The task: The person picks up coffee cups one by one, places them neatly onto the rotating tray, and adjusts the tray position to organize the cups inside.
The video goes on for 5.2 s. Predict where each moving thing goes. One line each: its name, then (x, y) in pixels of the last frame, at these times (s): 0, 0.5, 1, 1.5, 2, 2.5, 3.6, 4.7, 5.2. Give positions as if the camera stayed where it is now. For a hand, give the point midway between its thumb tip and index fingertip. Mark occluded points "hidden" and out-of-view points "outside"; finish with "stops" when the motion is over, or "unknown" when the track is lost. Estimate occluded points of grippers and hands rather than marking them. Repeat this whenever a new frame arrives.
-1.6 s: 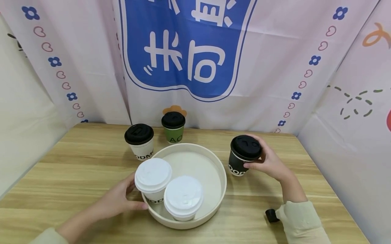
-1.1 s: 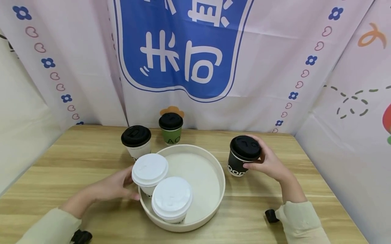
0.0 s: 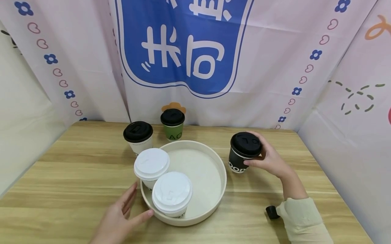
white cup with white lid: (153, 169) (153, 167) (155, 160) (159, 155) stops
white cup with white lid: (172, 195) (169, 194) (163, 191) (158, 187) stops
black cup with black lid: (244, 152) (245, 151) (245, 151) (247, 151) (249, 150) (249, 148) (210, 172) (194, 194) (192, 195)
left hand: (140, 195) (143, 193) (141, 186) (141, 178) (139, 175) stops
right hand: (240, 146) (240, 146) (241, 146) (243, 145) (245, 145) (244, 143) (206, 167) (189, 191) (186, 193)

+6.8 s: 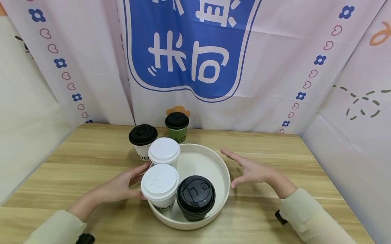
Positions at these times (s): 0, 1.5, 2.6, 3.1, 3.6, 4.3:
white cup with white lid: (165, 156) (165, 156) (165, 156) (165, 156) (167, 154) (173, 151)
white cup with white lid: (161, 187) (161, 187) (161, 187) (161, 187) (159, 185) (158, 177)
black cup with black lid: (196, 198) (196, 198) (196, 198) (196, 198) (192, 198) (182, 198)
white cup with black lid: (144, 143) (144, 143) (145, 142) (131, 142) (123, 150) (122, 155)
left hand: (145, 176) (121, 138) (139, 137) (125, 138) (118, 145) (117, 150)

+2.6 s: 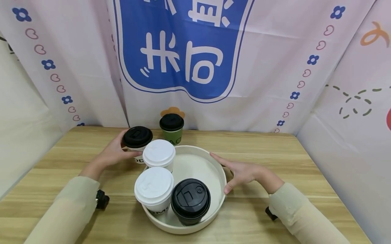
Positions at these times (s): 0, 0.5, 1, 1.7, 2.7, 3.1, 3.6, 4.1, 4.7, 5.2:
white cup with white lid: (159, 158) (159, 158) (161, 156) (168, 153) (176, 151) (176, 151) (176, 151) (180, 150) (186, 150) (192, 150)
white cup with white lid: (155, 190) (155, 190) (154, 189) (152, 180) (153, 171) (153, 171) (153, 171) (155, 166) (159, 160) (163, 156)
black cup with black lid: (191, 201) (191, 201) (187, 202) (177, 202) (167, 199) (167, 200) (167, 200) (162, 198) (157, 192) (154, 187)
white cup with black lid: (139, 145) (124, 146) (115, 154) (114, 159) (105, 157) stops
left hand: (133, 140) (117, 140) (110, 148) (109, 154) (100, 151) stops
right hand: (210, 170) (210, 171) (211, 173) (212, 180) (214, 188) (214, 165) (207, 163) (210, 166) (213, 173) (214, 178)

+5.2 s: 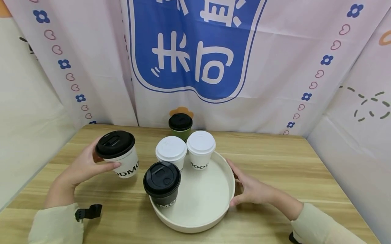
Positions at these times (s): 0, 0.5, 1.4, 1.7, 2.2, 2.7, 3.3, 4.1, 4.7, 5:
white cup with white lid: (200, 150) (206, 151) (211, 154) (210, 154) (210, 154) (210, 154) (215, 157) (220, 164) stops
white cup with white lid: (172, 155) (177, 152) (182, 151) (181, 151) (181, 151) (181, 151) (186, 150) (195, 149) (198, 149) (198, 149)
black cup with black lid: (163, 185) (162, 178) (162, 172) (162, 173) (162, 173) (162, 173) (164, 167) (168, 160) (170, 158) (170, 158)
white cup with black lid: (119, 155) (120, 155) (120, 155) (118, 155) (117, 155) (116, 155) (117, 155) (118, 154) (123, 158) (129, 164)
left hand: (114, 150) (114, 150) (114, 150) (113, 150) (111, 150) (110, 150) (111, 150) (112, 149) (118, 154) (123, 159)
right hand: (222, 179) (221, 185) (219, 191) (223, 183) (226, 168) (223, 169) (222, 174) (222, 183) stops

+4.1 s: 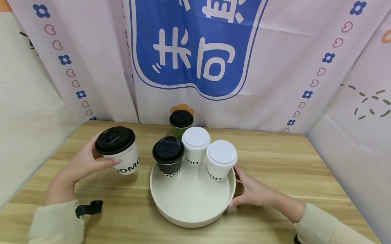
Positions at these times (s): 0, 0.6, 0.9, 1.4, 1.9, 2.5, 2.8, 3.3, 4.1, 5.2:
white cup with black lid: (119, 150) (125, 154) (130, 160) (143, 168) (155, 175) (166, 183) (169, 185) stops
left hand: (113, 146) (119, 151) (125, 156) (137, 164) (149, 170) (161, 177) (164, 180) (164, 181) (143, 176) (145, 120)

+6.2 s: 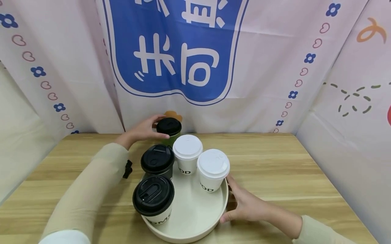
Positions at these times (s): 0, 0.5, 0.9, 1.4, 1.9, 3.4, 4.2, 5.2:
white cup with white lid: (188, 155) (188, 155) (188, 155) (188, 155) (188, 155) (189, 155) (194, 155) (195, 155)
black cup with black lid: (158, 164) (158, 164) (158, 164) (158, 164) (158, 164) (159, 164) (164, 160) (165, 159)
white cup with black lid: (155, 201) (155, 201) (155, 201) (155, 201) (155, 201) (154, 199) (152, 193) (152, 190)
green cup with black lid: (169, 132) (169, 133) (162, 132) (138, 134) (114, 146) (107, 176) stops
left hand: (162, 125) (164, 127) (155, 126) (131, 126) (104, 137) (99, 168) stops

